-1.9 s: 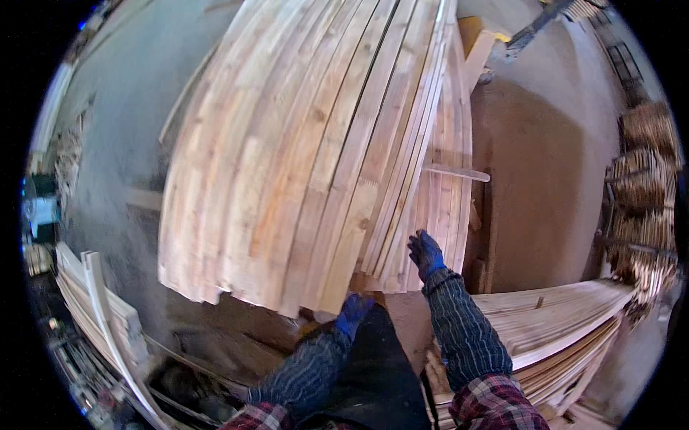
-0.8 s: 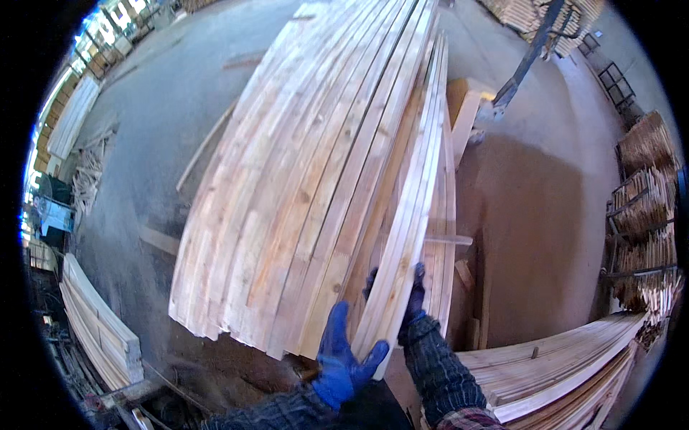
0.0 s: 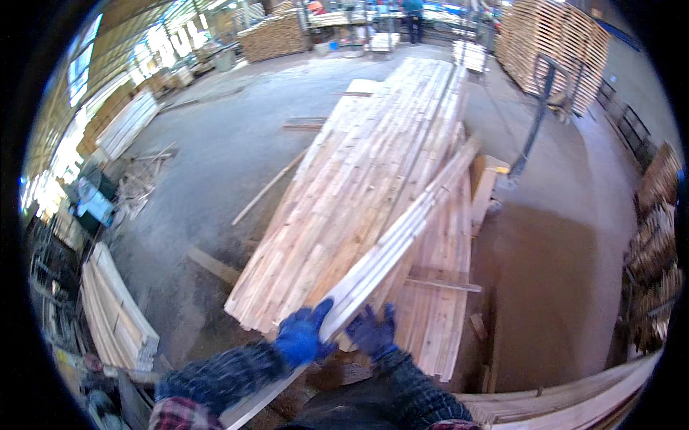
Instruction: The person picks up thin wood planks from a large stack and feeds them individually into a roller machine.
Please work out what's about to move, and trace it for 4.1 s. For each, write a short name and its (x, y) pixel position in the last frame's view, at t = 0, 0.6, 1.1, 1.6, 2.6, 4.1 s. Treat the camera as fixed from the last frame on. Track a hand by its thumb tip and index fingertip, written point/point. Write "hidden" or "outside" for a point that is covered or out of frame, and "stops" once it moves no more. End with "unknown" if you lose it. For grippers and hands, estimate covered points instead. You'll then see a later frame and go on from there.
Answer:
bundle of thin wood planks: (382, 258) (256, 393) (212, 329) (171, 354) (168, 313) (162, 329)
left hand: (339, 345)/(329, 303) outside/(169, 419) (173, 365)/(144, 330) (163, 392)/(143, 370) (174, 384)/(160, 363) (265, 348)/(264, 331)
right hand: (392, 305)/(361, 299) (376, 278)/(364, 263) (213, 255)/(216, 224) (187, 258)/(186, 246) (204, 298)/(197, 300) (360, 344)/(372, 335)

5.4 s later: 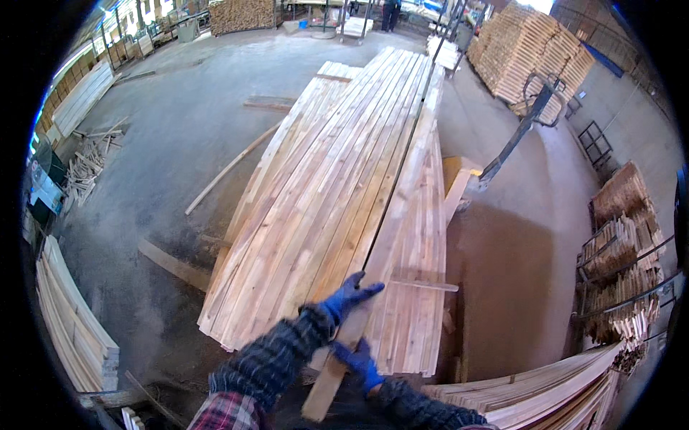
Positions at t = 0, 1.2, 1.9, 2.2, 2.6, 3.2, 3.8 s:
bundle of thin wood planks: (390, 239) (168, 383) (140, 351) (144, 343) (142, 343) (132, 358) (128, 358)
left hand: (372, 293)/(369, 286) outside/(130, 400) outside/(132, 413) (151, 405)/(138, 384) (156, 392)/(135, 366) (146, 402)/(127, 374) (151, 398)/(126, 364)
right hand: (337, 344)/(342, 329) (234, 252)/(214, 236) (168, 287)/(160, 285) (166, 327)/(162, 330) (179, 307)/(170, 308) (166, 320)/(158, 319) (222, 355)/(223, 351)

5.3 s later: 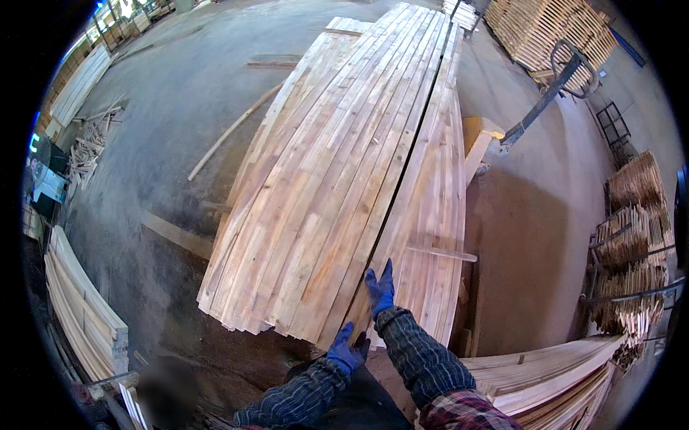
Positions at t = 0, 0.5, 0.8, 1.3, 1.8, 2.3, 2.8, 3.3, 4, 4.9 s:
bundle of thin wood planks: (415, 183) (421, 186) (420, 202) (416, 206) (419, 184) (383, 241) (278, 354) (169, 427) (111, 416) (108, 347)
left hand: (351, 327)/(350, 326) (355, 334)/(359, 330) (368, 324)/(359, 322) (372, 339)/(362, 333) (385, 304)/(378, 300) (384, 266)/(370, 253) outside/(236, 416) outside/(166, 408) outside (157, 411)/(135, 386)
right hand: (368, 270)/(390, 258) (381, 272)/(387, 259) (401, 281)/(404, 272) (389, 283)/(393, 274) (390, 280)/(391, 274) (335, 339)/(308, 340) (395, 201)/(362, 201) (256, 207)/(233, 208) (135, 265)/(134, 256) (178, 277)/(169, 275)

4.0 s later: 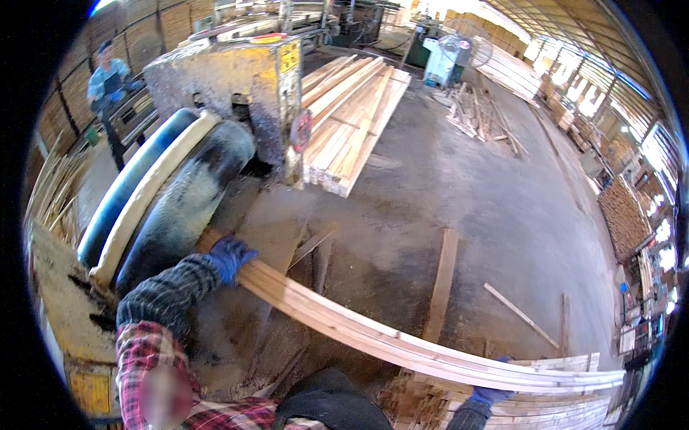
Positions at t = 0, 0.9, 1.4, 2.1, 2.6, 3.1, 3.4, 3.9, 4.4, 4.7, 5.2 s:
bundle of thin wood planks: (377, 342) (470, 368) (480, 359) (509, 388) (457, 407) (457, 407) (457, 407) hidden hidden hidden hidden
bundle of thin wood planks: hidden hidden outside outside outside outside outside outside outside outside (436, 375)
left hand: (242, 286)/(259, 257) (342, 350)/(369, 318) (418, 358)/(449, 329) (469, 389)/(494, 371) outside outside outside outside outside outside/(427, 418) (340, 356)/(370, 322)
right hand: (514, 378)/(512, 362) (483, 389)/(478, 370) (438, 360)/(424, 350) outside outside outside outside outside outside outside (541, 418)/(541, 394)

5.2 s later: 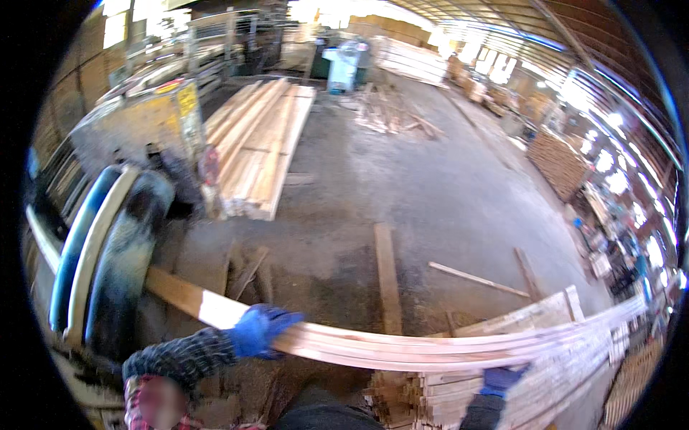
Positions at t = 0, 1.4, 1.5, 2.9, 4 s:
bundle of thin wood planks: (382, 352) (414, 351) (418, 350) (396, 341) hidden
bundle of thin wood planks: hidden hidden hidden (519, 425) (536, 420)
left hand: (287, 357)/(301, 317) (316, 369)/(331, 332) (326, 370)/(341, 332) (424, 371)/(437, 347) outside
right hand: (524, 363)/(512, 342) (432, 359)/(417, 342) (427, 358)/(412, 342) outside outside

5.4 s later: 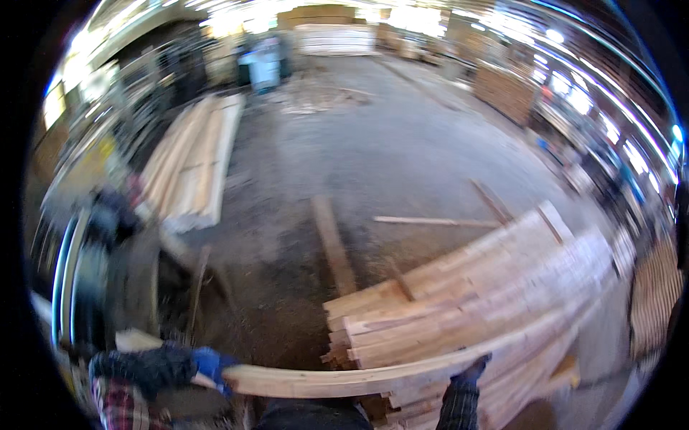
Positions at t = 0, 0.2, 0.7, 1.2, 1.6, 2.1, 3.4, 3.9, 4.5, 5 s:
bundle of thin wood planks: (393, 378) (307, 372) (230, 293) (243, 304) (272, 295) (279, 304) (296, 278) (242, 275) (242, 275) hidden
bundle of thin wood planks: hidden hidden hidden hidden hidden hidden (491, 360) (515, 354) (513, 360) (503, 361)
left hand: (233, 395)/(244, 369) (207, 380)/(221, 347) (210, 318)/(213, 274) (177, 325)/(179, 294) (259, 319)/(259, 285) (197, 332)/(202, 296) (335, 311)/(340, 285) (384, 403)/(383, 404) (394, 408)/(393, 409) (467, 370)/(460, 373)
right hand: (488, 356)/(477, 346) (471, 354)/(460, 343) (402, 291)/(380, 262) (344, 309)/(332, 291) (309, 316)/(294, 309) (364, 305)/(349, 293) (413, 416)/(413, 410) (431, 382)/(447, 388) (434, 386)/(437, 388) (384, 399)/(377, 389)

